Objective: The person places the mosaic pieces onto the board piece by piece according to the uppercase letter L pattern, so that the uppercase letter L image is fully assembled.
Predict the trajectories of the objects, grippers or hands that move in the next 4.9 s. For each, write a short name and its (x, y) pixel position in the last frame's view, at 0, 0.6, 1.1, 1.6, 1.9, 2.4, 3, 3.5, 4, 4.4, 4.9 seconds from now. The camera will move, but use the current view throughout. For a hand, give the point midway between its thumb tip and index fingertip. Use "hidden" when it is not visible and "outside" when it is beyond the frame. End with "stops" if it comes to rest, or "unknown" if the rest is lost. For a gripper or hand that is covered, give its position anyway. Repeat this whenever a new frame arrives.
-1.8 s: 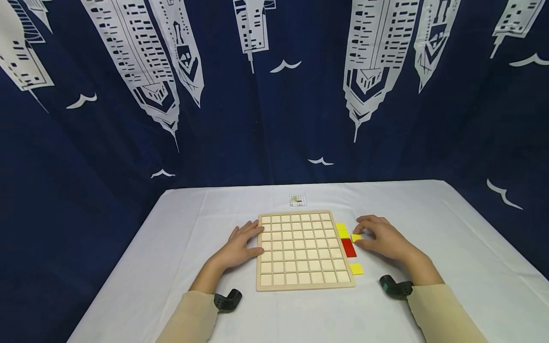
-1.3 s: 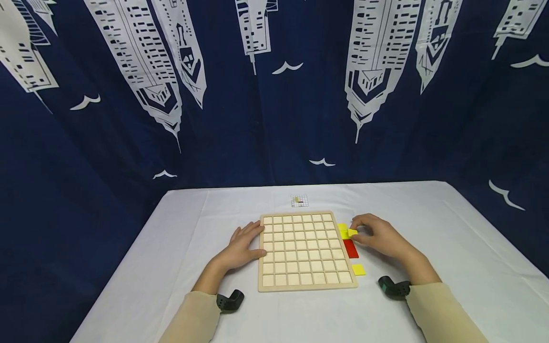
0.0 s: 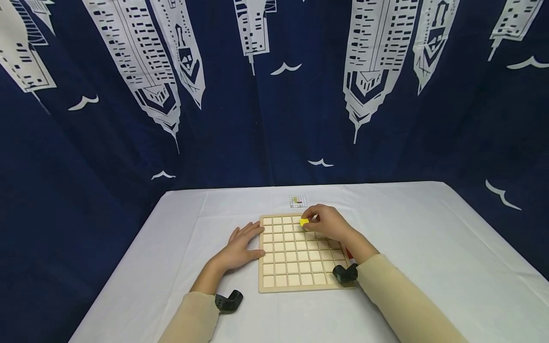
yellow square tile: (305, 222) (292, 225) (288, 228) stops
right hand: (309, 224) (297, 227) (295, 228) (295, 227) (295, 226) (312, 214) (338, 211) (349, 215) (350, 222) stops

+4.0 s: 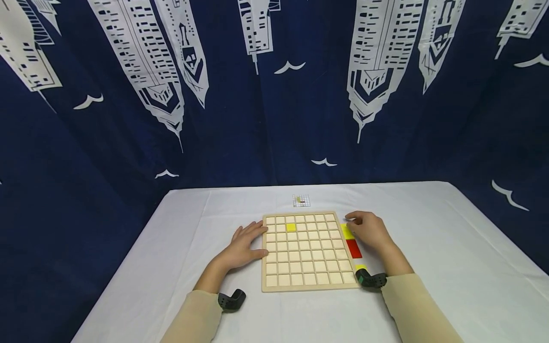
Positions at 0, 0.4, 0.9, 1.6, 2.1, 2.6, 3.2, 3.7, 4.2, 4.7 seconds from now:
yellow square tile: (346, 228) (346, 226) (346, 226) (338, 222) (324, 221) (310, 226) (298, 233) (295, 235) stops
right hand: (353, 222) (352, 225) (353, 226) (344, 221) (331, 221) (316, 226) (304, 233) (301, 236) stops

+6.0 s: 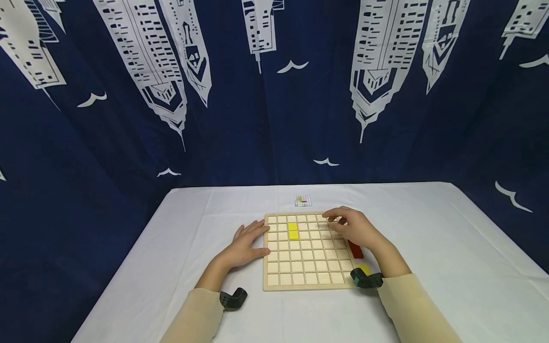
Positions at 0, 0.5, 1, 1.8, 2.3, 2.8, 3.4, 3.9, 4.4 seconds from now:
right hand: (332, 221) (349, 222) (357, 225) (356, 230) (356, 233) (356, 234) (356, 234) (357, 237) (355, 233)

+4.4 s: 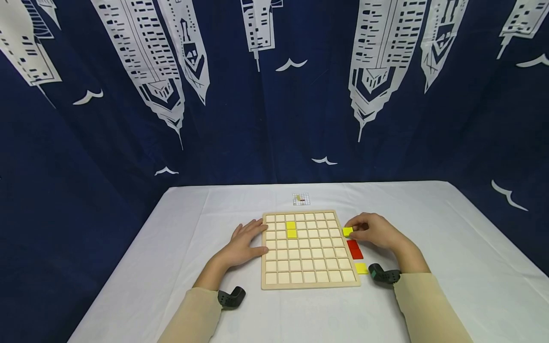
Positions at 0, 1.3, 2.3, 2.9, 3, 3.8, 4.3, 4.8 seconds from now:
yellow square tile: (347, 231) (314, 234) (298, 242) (293, 244) stops
right hand: (354, 232) (321, 235) (304, 243) (301, 246) (302, 245) (333, 223) (346, 230) (363, 260)

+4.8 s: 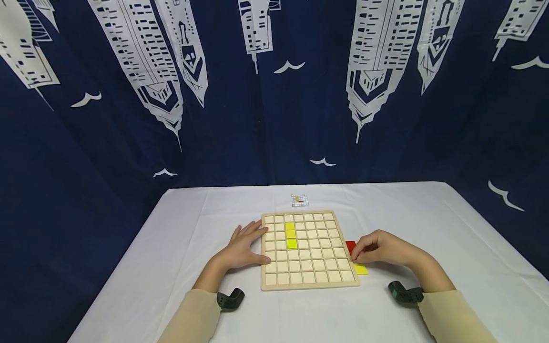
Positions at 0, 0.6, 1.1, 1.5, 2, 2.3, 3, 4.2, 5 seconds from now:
yellow square tile: (361, 270) (360, 268) (360, 268) (360, 264) (355, 258) (347, 253) (318, 249) (294, 253) (293, 254)
right hand: (361, 260) (368, 269) (368, 269) (369, 266) (363, 260) (353, 255) (324, 252) (300, 254) (303, 252)

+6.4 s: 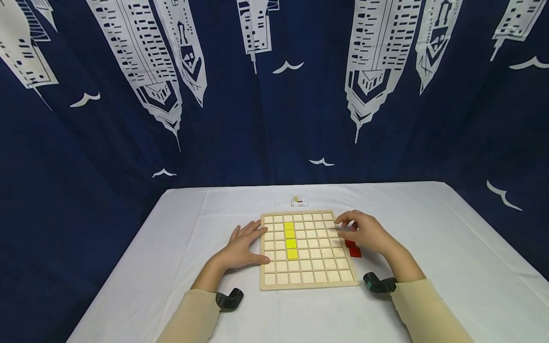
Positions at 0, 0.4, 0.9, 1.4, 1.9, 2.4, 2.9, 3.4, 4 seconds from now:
red square tile: (350, 243) (350, 243) (350, 243) (350, 240) (352, 236) (347, 233) (340, 231) (328, 236) (314, 245)
right hand: (344, 229) (349, 236) (351, 242) (351, 241) (354, 239) (351, 235) (343, 233) (332, 239) (317, 248)

